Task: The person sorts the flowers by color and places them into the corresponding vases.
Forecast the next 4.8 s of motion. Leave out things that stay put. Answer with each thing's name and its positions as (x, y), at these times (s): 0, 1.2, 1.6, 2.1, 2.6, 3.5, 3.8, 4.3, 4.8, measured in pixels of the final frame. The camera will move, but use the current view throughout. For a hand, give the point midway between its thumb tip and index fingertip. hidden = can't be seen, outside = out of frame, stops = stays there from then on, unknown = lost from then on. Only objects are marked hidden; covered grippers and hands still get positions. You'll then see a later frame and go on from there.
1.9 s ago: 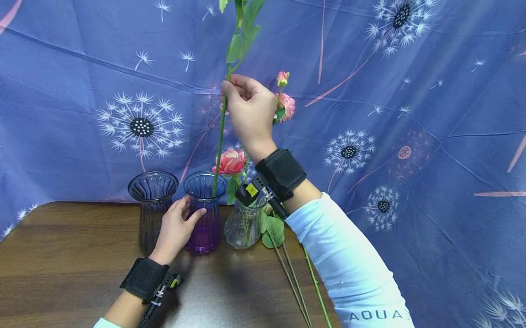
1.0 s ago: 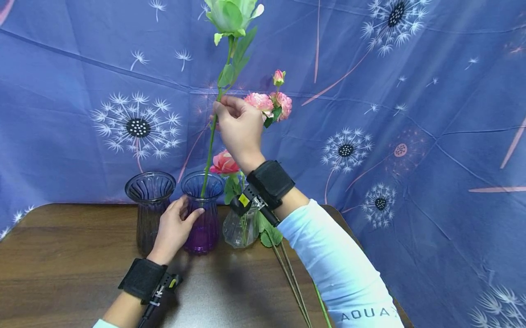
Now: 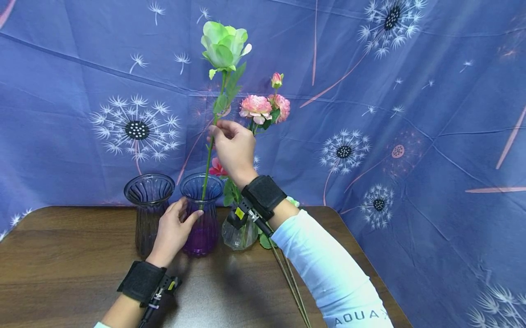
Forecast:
short pale green rose: (215, 123) (214, 133) (213, 141) (212, 151) (211, 158) stops
right hand: (215, 124) (214, 137) (213, 143) (212, 154) (211, 164) (209, 170) (213, 172) (212, 179) (231, 172)

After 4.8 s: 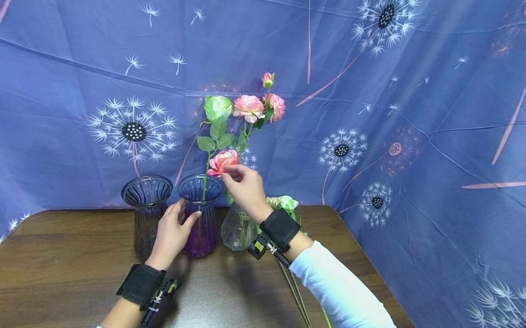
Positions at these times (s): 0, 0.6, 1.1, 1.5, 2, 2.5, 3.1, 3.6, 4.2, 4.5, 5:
tall pale green rose: (299, 230) (299, 230) (299, 230) (299, 230) (299, 230) (299, 230) (299, 230) (304, 252) (306, 251) (309, 248) (315, 232)
right hand: (227, 172) (262, 179) (292, 200) (304, 213) (312, 235) (312, 250) (309, 258) (309, 260) (312, 257) (313, 251) (320, 232)

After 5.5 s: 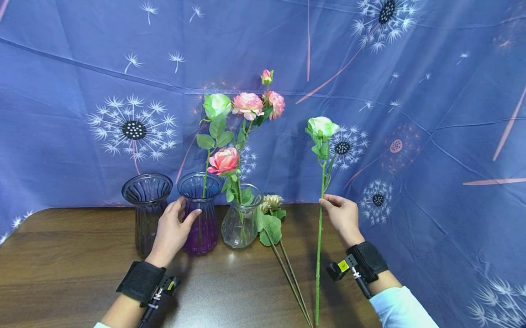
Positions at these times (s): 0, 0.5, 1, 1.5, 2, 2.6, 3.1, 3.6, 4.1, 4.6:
tall pale green rose: (321, 202) (319, 187) (309, 156) (295, 121) (269, 80) (259, 62) (248, 67) (240, 77) (237, 88) (228, 105)
right hand: (327, 199) (324, 183) (314, 152) (299, 114) (272, 74) (262, 55) (253, 59) (242, 70) (240, 82) (232, 97)

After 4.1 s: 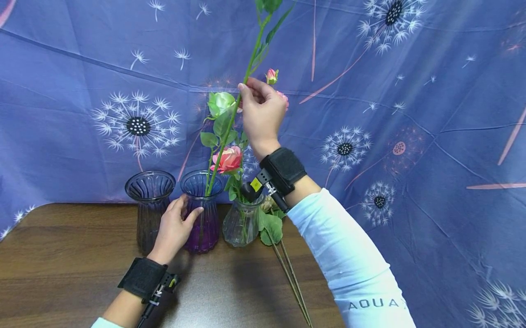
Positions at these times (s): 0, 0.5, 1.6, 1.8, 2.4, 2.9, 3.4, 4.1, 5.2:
tall pale green rose: (243, 87) (234, 103) (218, 136) (217, 142) (212, 152) (210, 157) (209, 160) (207, 160) (191, 154)
right hand: (246, 81) (237, 96) (221, 132) (219, 138) (215, 149) (212, 154) (211, 157) (209, 156) (245, 161)

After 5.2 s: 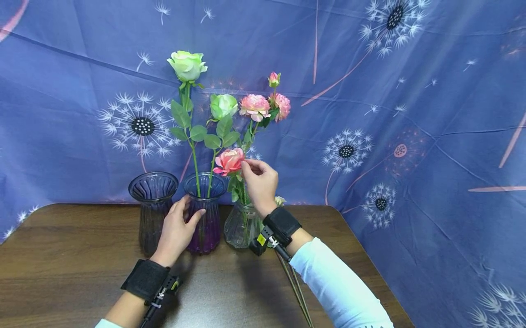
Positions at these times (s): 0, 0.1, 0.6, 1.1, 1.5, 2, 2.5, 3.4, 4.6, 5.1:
large beige sunflower: (287, 261) (287, 261) (287, 261) (287, 261) (287, 261) (287, 261) (287, 261) (277, 236) (292, 194) (285, 171)
left hand: (198, 205) (197, 205) (181, 213) (159, 215) (148, 212) (147, 205) (150, 204) stops
right hand: (248, 161) (255, 164) (283, 180) (294, 208) (297, 227) (295, 241) (288, 246) (289, 245) (306, 195) (297, 169)

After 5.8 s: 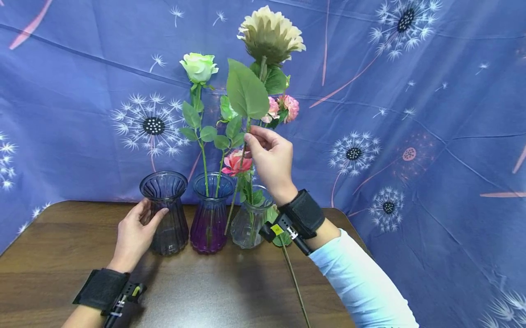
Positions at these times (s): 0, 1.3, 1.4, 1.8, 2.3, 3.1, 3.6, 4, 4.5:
large beige sunflower: (246, 136) (181, 102) (178, 103) (168, 112) (167, 121) (161, 145) (160, 158) (157, 168) (157, 175)
right hand: (251, 130) (185, 93) (182, 95) (171, 105) (169, 114) (163, 138) (162, 153) (159, 164) (159, 172)

